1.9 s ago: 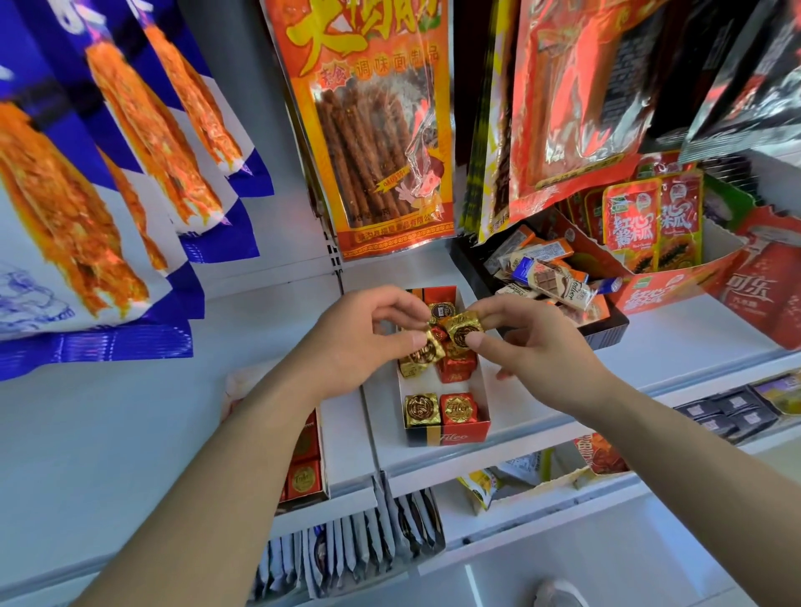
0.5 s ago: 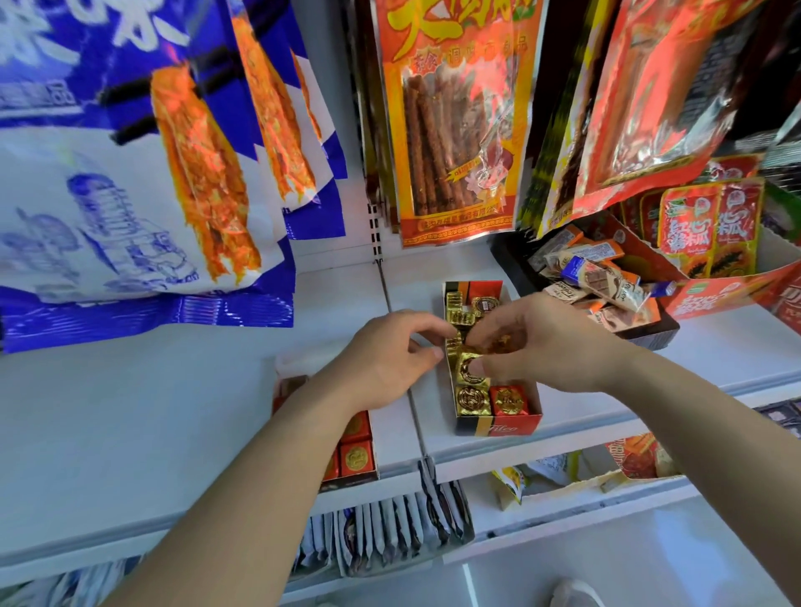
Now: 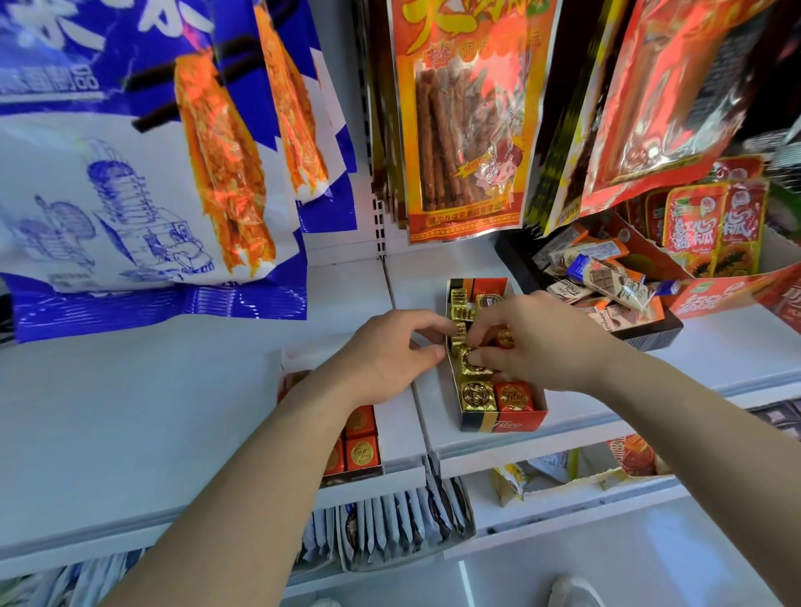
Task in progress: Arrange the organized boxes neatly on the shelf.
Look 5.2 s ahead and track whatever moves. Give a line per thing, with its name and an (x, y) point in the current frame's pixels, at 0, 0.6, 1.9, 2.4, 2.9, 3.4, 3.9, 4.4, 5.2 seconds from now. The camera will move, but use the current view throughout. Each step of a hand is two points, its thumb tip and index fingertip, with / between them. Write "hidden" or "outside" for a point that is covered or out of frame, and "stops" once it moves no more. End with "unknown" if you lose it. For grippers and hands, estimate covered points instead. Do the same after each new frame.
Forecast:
gold foil chocolate: (462, 313) hidden (467, 311) (463, 319) (469, 320) (463, 324) (418, 299) (415, 301) (471, 297)
gold foil chocolate: (488, 302) (488, 302) (488, 302) (488, 302) (489, 305) (487, 305) (455, 307) (458, 304) (488, 307)
left hand: (441, 344)/(462, 325) (476, 324)/(488, 309) (464, 311)/(473, 293) (481, 319)/(469, 302) (490, 323)/(479, 309) (484, 324)/(482, 307) (410, 279)/(413, 279) (407, 277)/(407, 273) (487, 307)/(480, 272)
right hand: (468, 351)/(466, 344) (514, 330)/(503, 322) (496, 316)/(485, 300) (499, 308)/(496, 302) (506, 295)/(492, 292) (507, 295)/(494, 295) (465, 296)/(447, 284) (459, 307)/(464, 290) (505, 300)/(502, 291)

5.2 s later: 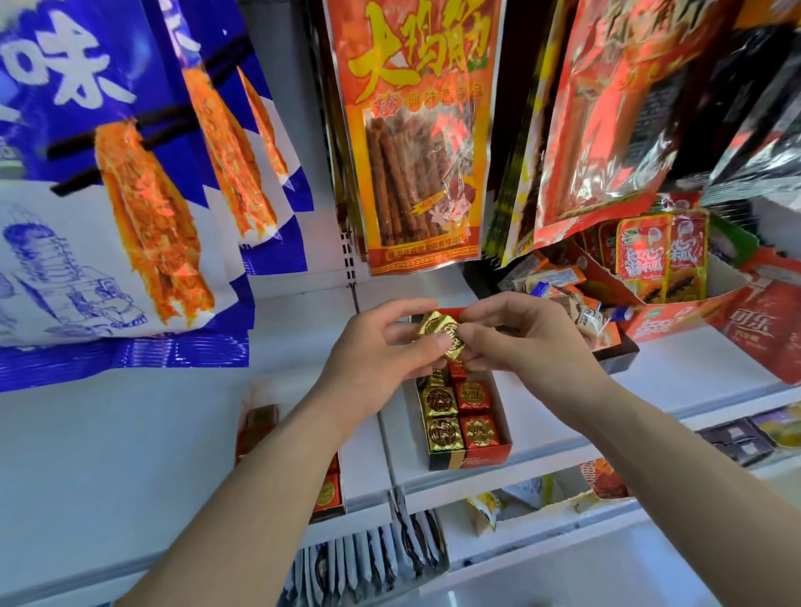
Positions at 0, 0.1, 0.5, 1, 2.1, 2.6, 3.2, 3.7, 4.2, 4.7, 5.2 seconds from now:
gold foil chocolate: (433, 378) (433, 378) (428, 377) (433, 333) (433, 333) (433, 333) (453, 326) (439, 330) (441, 330) (436, 333) (483, 328)
gold foil chocolate: (433, 328) (412, 322) (374, 328) (381, 326) (425, 334) (420, 336) (417, 328) (398, 322) (391, 316) (389, 315) (431, 347)
gold foil chocolate: (449, 338) (427, 331) (388, 334) (394, 333) (438, 362) (431, 378) stops
left hand: (446, 338)/(440, 303) (424, 323)/(417, 297) (385, 323)/(377, 299) (394, 321)/(380, 299) (420, 363)/(419, 339) (416, 317)/(415, 305) (431, 337)/(417, 310) (406, 317)/(388, 306) (404, 318)/(386, 302) (406, 316)/(387, 300) (427, 363)/(432, 329)
right hand: (464, 331)/(462, 322) (462, 323)/(462, 321) (421, 366)/(425, 352) (434, 312)/(434, 300) (435, 354)/(422, 341) (462, 308)/(452, 315) (443, 331)/(442, 317) (434, 333)/(440, 319) (439, 342)/(441, 320) (430, 349)/(439, 329) (497, 348)/(482, 318)

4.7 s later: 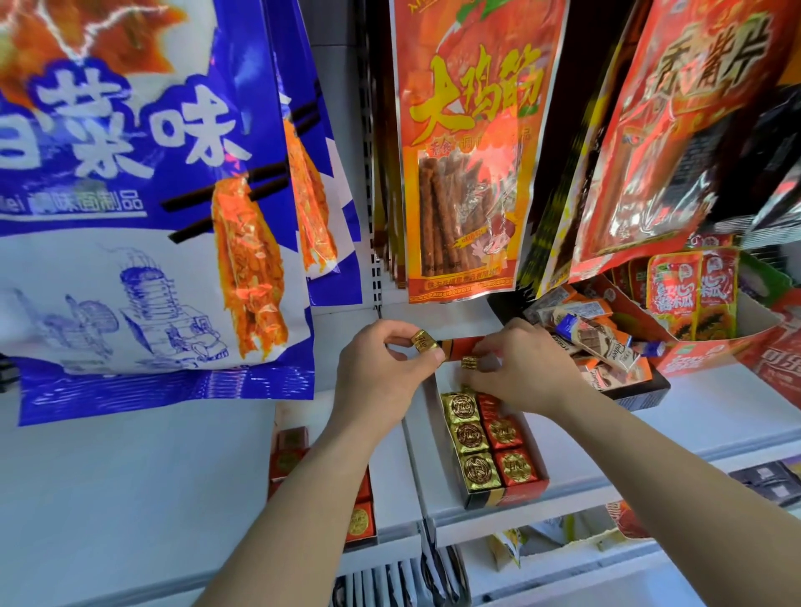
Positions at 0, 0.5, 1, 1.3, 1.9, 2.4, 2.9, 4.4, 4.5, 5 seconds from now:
gold foil chocolate: (471, 363) (533, 366) (522, 386) (539, 383) (466, 370) (463, 374) (466, 372) hidden hidden hidden
gold foil chocolate: (424, 343) (468, 377) (478, 374) (494, 370) (457, 377) (457, 383) stops
orange foil chocolate: (495, 381) (495, 381) hidden hidden hidden hidden hidden (481, 362) (506, 364) (549, 374)
left hand: (441, 345)/(421, 328) (464, 393)/(469, 359) (466, 383)/(484, 347) (481, 378)/(489, 350) (450, 388)/(448, 361) (446, 390)/(440, 357) (447, 391)/(439, 357) (493, 366)/(482, 350) (501, 356)/(500, 340) (516, 399)/(475, 388)
right hand: (460, 377)/(466, 356) (535, 382)/(521, 351) (514, 383)/(493, 351) (521, 384)/(507, 340) (460, 369)/(476, 370) (464, 357)/(448, 336) (470, 359)/(446, 350) (551, 364)/(533, 352) (535, 359)/(522, 328) (554, 364)/(546, 357)

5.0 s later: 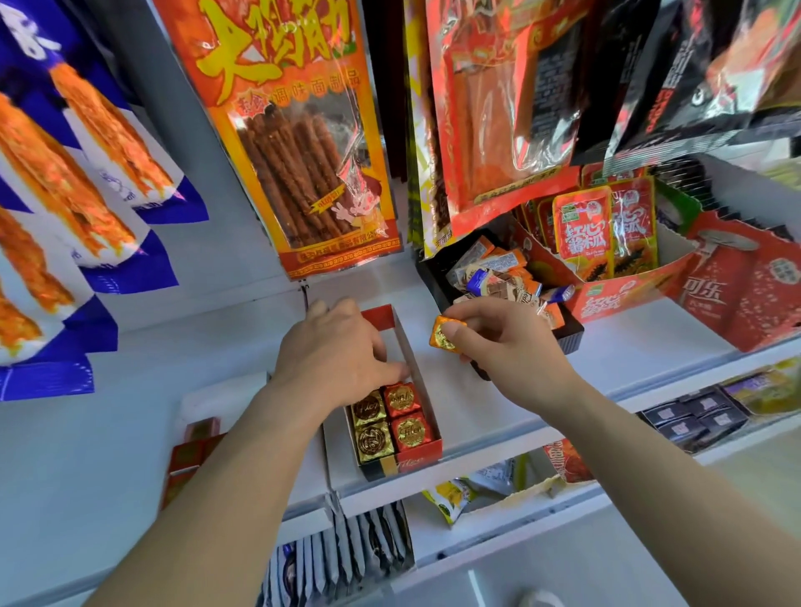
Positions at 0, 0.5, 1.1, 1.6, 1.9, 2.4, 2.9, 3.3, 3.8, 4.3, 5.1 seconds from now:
red foil chocolate: (394, 375) (398, 376) (386, 329) (345, 333) hidden hidden hidden hidden (393, 357) (386, 352) hidden
orange foil chocolate: (446, 333) (450, 332) (420, 332) (379, 339) (367, 339) (381, 367) (392, 369) (391, 368) (441, 322) (442, 323) (391, 363)
left hand: (418, 362)/(385, 356) (401, 366)/(403, 359) (370, 330)/(385, 305) (351, 345)/(368, 307) (335, 340)/(357, 311) (348, 377)/(358, 347) (351, 371)/(361, 347) (356, 328)/(368, 321) (399, 350)/(387, 332) (402, 358)/(396, 352) (356, 351)/(364, 335)
right hand: (448, 322)/(444, 315) (451, 321)/(447, 314) (442, 326)/(430, 312) (384, 332)/(392, 309) (367, 330)/(380, 311) (372, 379)/(371, 337) (390, 356)/(379, 347) (379, 374)/(384, 358) (434, 322)/(441, 307) (436, 320)/(444, 306) (391, 344)/(374, 350)

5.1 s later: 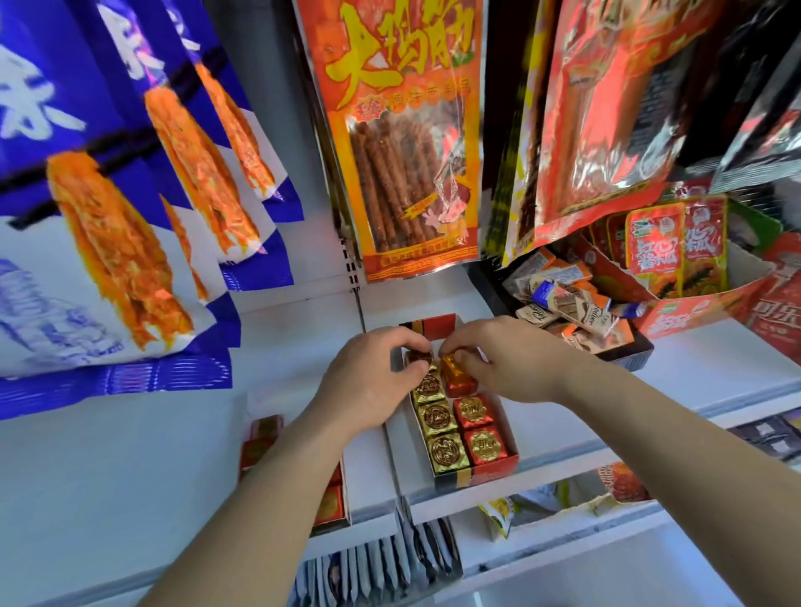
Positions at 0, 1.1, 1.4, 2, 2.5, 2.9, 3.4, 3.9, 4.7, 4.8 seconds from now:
red and black chocolate box: (458, 407) (372, 420) (379, 437) (386, 439) stops
orange foil chocolate: (457, 370) (386, 399) (386, 399) (386, 399) (386, 399) (386, 399) hidden hidden hidden hidden
black plastic tray: (560, 310) (560, 310) (563, 313) (546, 325) (521, 368) stops
blue-tipped wafer bar: hidden (617, 347) (617, 347) (617, 347) (585, 397) (631, 354) (605, 338) (567, 367) (537, 412) (533, 401)
blue-tipped wafer bar: (575, 316) (575, 316) (575, 316) (575, 316) (575, 316) (525, 375) (501, 354) (488, 363) (508, 392) (504, 385)
left hand: (424, 357)/(430, 341) (262, 473)/(237, 424) (413, 435)/(397, 381) (539, 406)/(542, 358) (523, 418)/(516, 420) (530, 383)/(519, 346) (477, 349)/(480, 338) (461, 360)/(471, 335) (499, 385)/(504, 350) (495, 375)/(492, 347)
right hand: (458, 352)/(437, 357) (373, 414)/(389, 411) (545, 371)/(540, 340) (566, 424)/(546, 361) (557, 401)/(564, 367) (647, 348)/(650, 347) (630, 348)/(636, 318) (589, 342)/(590, 312) (513, 363)/(528, 348) (517, 362)/(519, 355)

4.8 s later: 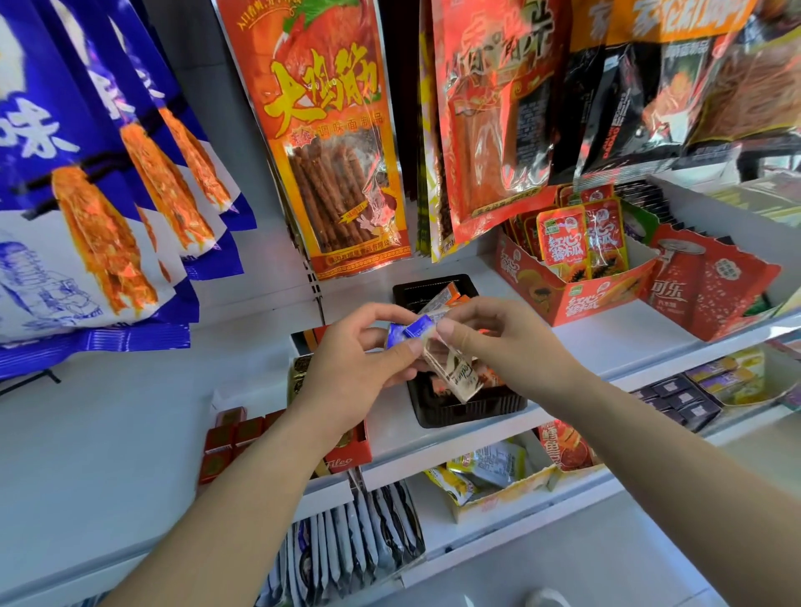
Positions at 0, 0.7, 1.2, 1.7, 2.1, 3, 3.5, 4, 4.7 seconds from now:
blue-tipped wafer bar: (444, 358) (371, 325) (378, 325) (391, 336) (399, 332) (402, 328) (505, 300) (489, 352) (495, 353)
blue-tipped wafer bar: (425, 350) (368, 329) (375, 328) (388, 339) (397, 335) (400, 331) (504, 305) (485, 347) (491, 346)
orange-tipped wafer bar: (444, 313) (444, 313) (444, 313) (444, 313) (444, 313) (444, 313) (430, 313) (461, 311) (458, 327)
left hand: (419, 344)/(416, 322) (353, 311)/(355, 298) (355, 313)/(368, 304) (372, 323)/(384, 316) (381, 319)/(392, 310) (383, 315)/(391, 307) (431, 322)/(421, 287) (457, 304)/(452, 290) (450, 343)/(449, 322)
right hand: (436, 332)/(441, 329) (492, 298)/(485, 292) (428, 377)/(417, 332) (466, 311)/(468, 307) (480, 344)/(494, 339) (480, 280)/(482, 278) (519, 304)/(522, 296) (502, 349)/(502, 341) (506, 350)/(504, 342)

